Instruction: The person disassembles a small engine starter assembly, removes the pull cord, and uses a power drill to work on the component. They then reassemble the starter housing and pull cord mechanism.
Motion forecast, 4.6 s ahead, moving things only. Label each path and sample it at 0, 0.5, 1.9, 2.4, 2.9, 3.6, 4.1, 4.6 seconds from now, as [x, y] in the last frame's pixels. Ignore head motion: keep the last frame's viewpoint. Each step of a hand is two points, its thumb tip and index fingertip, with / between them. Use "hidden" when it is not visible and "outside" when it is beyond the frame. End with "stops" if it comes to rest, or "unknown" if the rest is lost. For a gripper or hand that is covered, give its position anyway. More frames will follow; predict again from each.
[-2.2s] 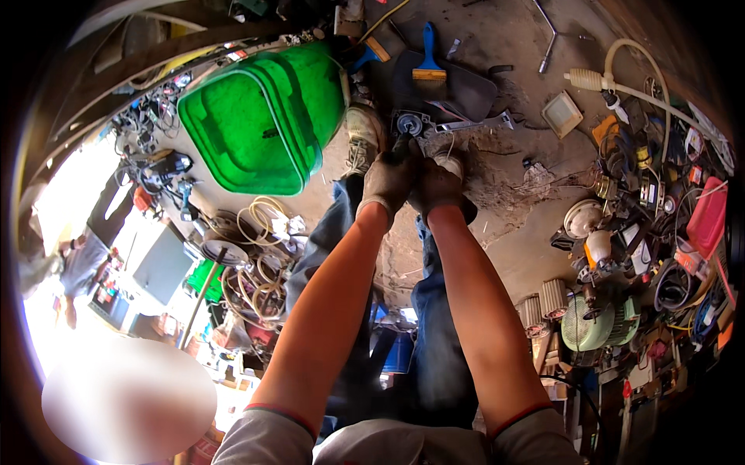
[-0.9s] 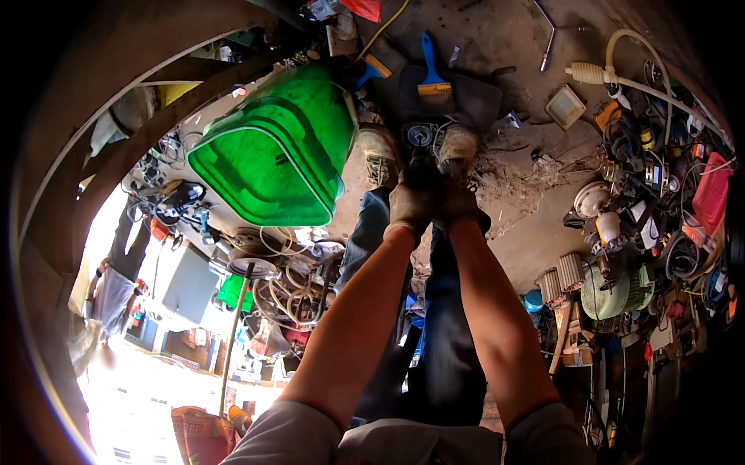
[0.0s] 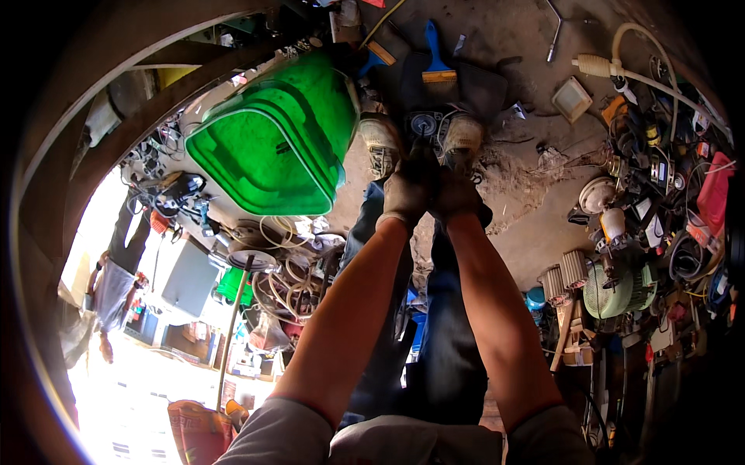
green cordless drill: [423, 166] [428, 166] [455, 160] [461, 160] [550, 121] [525, 89] [520, 99] [520, 99]
left hand: [432, 163]/[425, 152] [435, 161]/[427, 149] [433, 131]/[427, 112] [433, 126]/[426, 113] [431, 128]/[426, 113] [399, 110]/[403, 103] [403, 114]/[405, 106] [406, 114]/[408, 106]
right hand: [426, 194]/[435, 179] [434, 190]/[440, 173] [467, 178]/[452, 140] [472, 184]/[463, 145] [539, 141]/[544, 111] [519, 101]/[533, 75] [438, 131]/[442, 105] [434, 131]/[441, 97]

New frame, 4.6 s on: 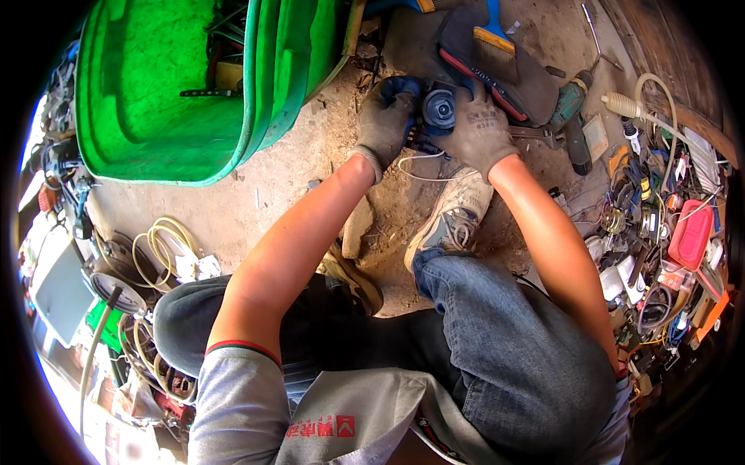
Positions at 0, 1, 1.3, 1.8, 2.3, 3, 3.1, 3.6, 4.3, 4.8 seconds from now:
grey recoil starter housing with pull cord: [436, 119] [442, 118] [442, 117] [449, 123] [449, 123] [449, 123] [449, 123] [449, 123] [445, 116] [496, 129]
round metal starter pulley cap: [441, 108] [504, 103] [505, 101] [524, 88] [555, 63] [551, 40] [550, 42] [558, 39] stops
left hand: [411, 91]/[416, 84] [410, 88]/[415, 81] [405, 85]/[410, 79] [402, 79]/[412, 76] [448, 19]/[451, 21] [517, 16]/[514, 15] [517, 17]/[514, 14] [447, 34]/[430, 16] [428, 129]/[422, 99] [501, 165]/[474, 120]
right hand: [436, 137]/[462, 89] [499, 129]/[503, 97] [507, 128]/[505, 94] [521, 111]/[522, 83] [542, 76]/[554, 60] [540, 52]/[559, 40] [539, 53]/[559, 39] [534, 84]/[540, 79] [469, 134]/[467, 126] [553, 149]/[549, 141]

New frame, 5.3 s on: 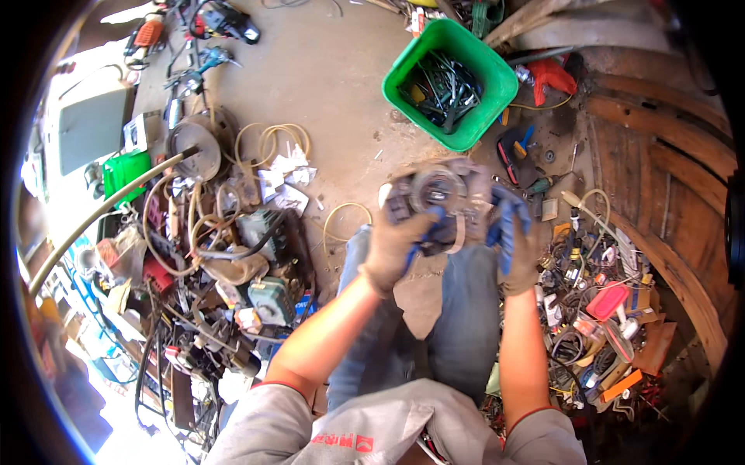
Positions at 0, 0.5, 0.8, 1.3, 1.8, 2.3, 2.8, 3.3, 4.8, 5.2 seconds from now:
grey recoil starter housing with pull cord: [439, 203] [135, 226] [82, 190] [50, 154] [43, 173] hidden hidden [99, 65] [101, 74] [101, 72]
left hand: [434, 212]/[432, 188] [163, 231]/[161, 218] [100, 196]/[102, 185] [60, 153]/[63, 145] [49, 174]/[51, 169] [49, 119]/[52, 116] unknown
right hand: [506, 203]/[501, 188] [372, 40]/[371, 37] [235, 8]/[248, 8] outside [103, 41]/[110, 35] [130, 6]/[139, 3] [166, 10]/[173, 14] [170, 101]/[172, 105] [179, 108]/[181, 109] [161, 86]/[160, 84]

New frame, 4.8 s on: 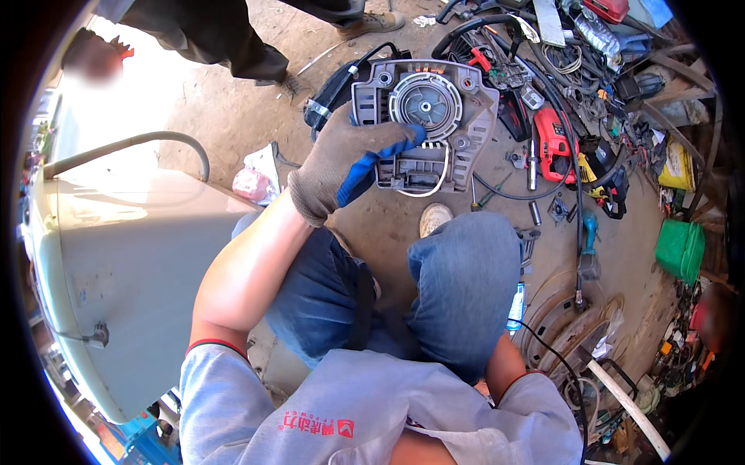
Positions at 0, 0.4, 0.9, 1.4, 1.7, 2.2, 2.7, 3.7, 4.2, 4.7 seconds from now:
grey recoil starter housing with pull cord: [425, 120] [423, 111] [403, 100] [380, 96] [393, 96] [393, 97] [394, 94] [409, 118] [407, 112] [398, 94]
green-handled needle-nose pliers: hidden hidden [649, 54] [452, 105] [455, 113] [440, 111] [450, 98] [458, 100] [473, 101] [468, 92]
left hand: [412, 130]/[413, 113] [415, 120]/[414, 99] [394, 115]/[388, 82] [379, 112]/[364, 84] [386, 114]/[375, 85] [388, 108]/[376, 83] [390, 99]/[385, 82] [389, 92]/[411, 102] [399, 112]/[409, 94] [404, 120]/[371, 32]
right hand: [483, 281]/[475, 281] [553, 255]/[543, 250] [678, 70]/[648, 28] [494, 148]/[489, 122] [491, 149]/[487, 130] [476, 155]/[475, 130] [483, 140]/[482, 108] [497, 131]/[492, 105] [505, 124]/[497, 100] [512, 130]/[503, 101]

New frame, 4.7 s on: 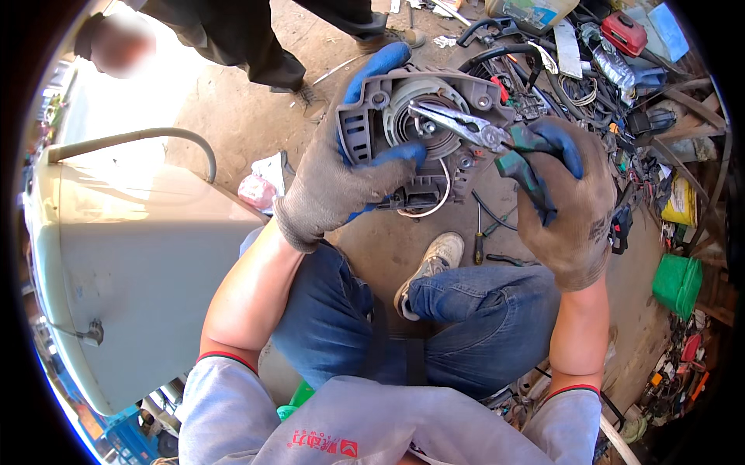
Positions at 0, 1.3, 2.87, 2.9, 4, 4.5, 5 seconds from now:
grey recoil starter housing with pull cord: [421, 131] [414, 142] [422, 150] [424, 147] [422, 148] [421, 142] [419, 156]
green-handled needle-nose pliers: [495, 138] [470, 149] [505, 180] [516, 174] [489, 147] [486, 144] [472, 132]
left hand: [426, 161]/[399, 58] [404, 127]/[417, 131] [447, 152]/[443, 91] [438, 153]/[433, 95] [417, 173]/[415, 85] [419, 173]/[412, 76] [421, 143]/[415, 97]
right hand: [531, 178]/[528, 149] [510, 189]/[496, 169] [548, 204]/[539, 177] [553, 202]/[543, 174] [533, 188]/[529, 162] [530, 182]/[523, 155] [511, 175]/[506, 147]

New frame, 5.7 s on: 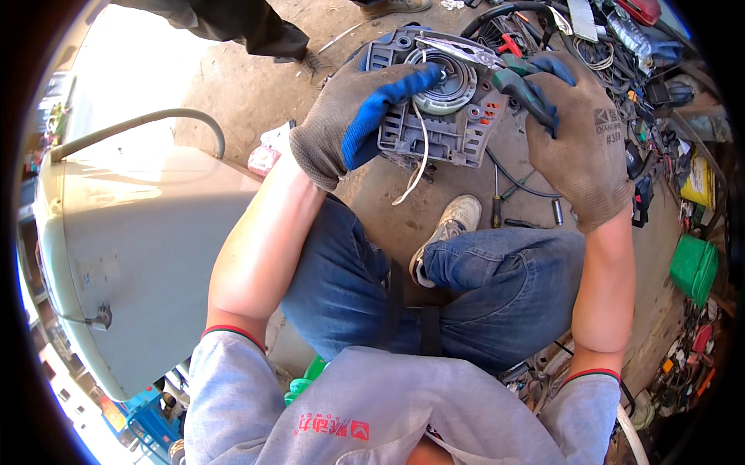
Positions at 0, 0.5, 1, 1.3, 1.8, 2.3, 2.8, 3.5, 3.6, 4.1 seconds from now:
grey recoil starter housing with pull cord: [439, 96] [434, 91] [441, 96] [443, 102] [439, 87] [443, 84] [461, 106] [456, 110] [458, 114] [466, 111]
green-handled needle-nose pliers: [494, 64] [503, 69] [492, 64] [507, 68] [550, 28] hidden hidden hidden hidden hidden
left hand: [416, 73]/[437, 68] [408, 77]/[424, 69] [411, 75]/[431, 76] [416, 91]/[433, 72] [423, 82]/[427, 52] [427, 67]/[445, 61] [425, 55]/[453, 52] [430, 65]/[433, 55] [432, 64]/[441, 59] [439, 71]/[440, 53]
right hand: [544, 109]/[532, 79] [548, 113]/[539, 82] [529, 108]/[524, 83] [551, 102]/[541, 75] [527, 74]/[520, 62] [561, 119]/[561, 137] [586, 149]/[595, 124] [467, 140]/[471, 42] [466, 143]/[471, 46] [472, 130]/[476, 43]

